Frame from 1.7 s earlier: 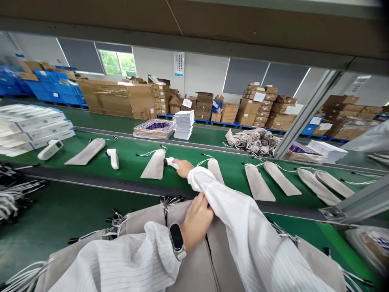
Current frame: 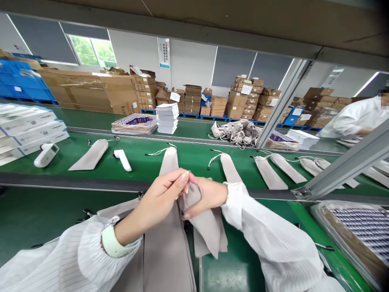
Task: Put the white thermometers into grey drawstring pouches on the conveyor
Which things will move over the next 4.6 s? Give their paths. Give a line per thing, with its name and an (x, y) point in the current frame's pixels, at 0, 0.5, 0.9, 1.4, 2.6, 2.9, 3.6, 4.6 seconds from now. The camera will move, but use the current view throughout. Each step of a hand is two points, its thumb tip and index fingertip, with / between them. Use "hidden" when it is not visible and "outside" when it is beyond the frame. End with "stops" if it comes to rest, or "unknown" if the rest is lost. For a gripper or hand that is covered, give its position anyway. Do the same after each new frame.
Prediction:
grey drawstring pouch: (204, 219) (255, 194) (240, 188) (232, 187) (218, 162) stops
grey drawstring pouch: (213, 239) (220, 244) (225, 247) (221, 253) (213, 246) (208, 233) (199, 216) (224, 161)
white thermometer: (123, 160) (123, 160) (123, 160) (123, 160) (123, 160) (176, 154) (186, 158) hidden
right hand: (195, 206)/(183, 189) (265, 170)/(234, 154) (236, 165)/(216, 156) (228, 166)/(209, 158) (191, 164)/(191, 154) (180, 163)/(181, 151) (190, 164)/(190, 175) (215, 150)/(224, 143)

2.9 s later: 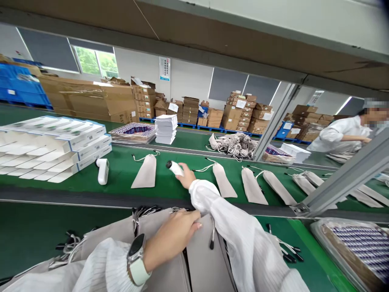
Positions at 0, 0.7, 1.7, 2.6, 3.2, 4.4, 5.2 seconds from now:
grey drawstring pouch: (207, 258) (198, 239) (223, 175) stops
grey drawstring pouch: hidden (214, 239) (214, 239) (201, 250) (193, 244) (217, 215) (223, 184)
white thermometer: (176, 169) (194, 189) hidden hidden hidden hidden hidden
white thermometer: (103, 170) (103, 170) (103, 170) (103, 170) (161, 173) hidden hidden
left hand: (200, 222)/(197, 231) (187, 193)/(187, 199) (211, 269)/(219, 244) (192, 214)/(187, 225) (191, 214)/(196, 223) (185, 196)/(176, 217) (148, 258)/(153, 225)
right hand: (177, 175)/(179, 163) (189, 178)/(188, 190) (214, 163)/(223, 156) (200, 218)/(202, 215) (162, 182)/(164, 168) (213, 162)/(213, 168) (216, 173)/(222, 164)

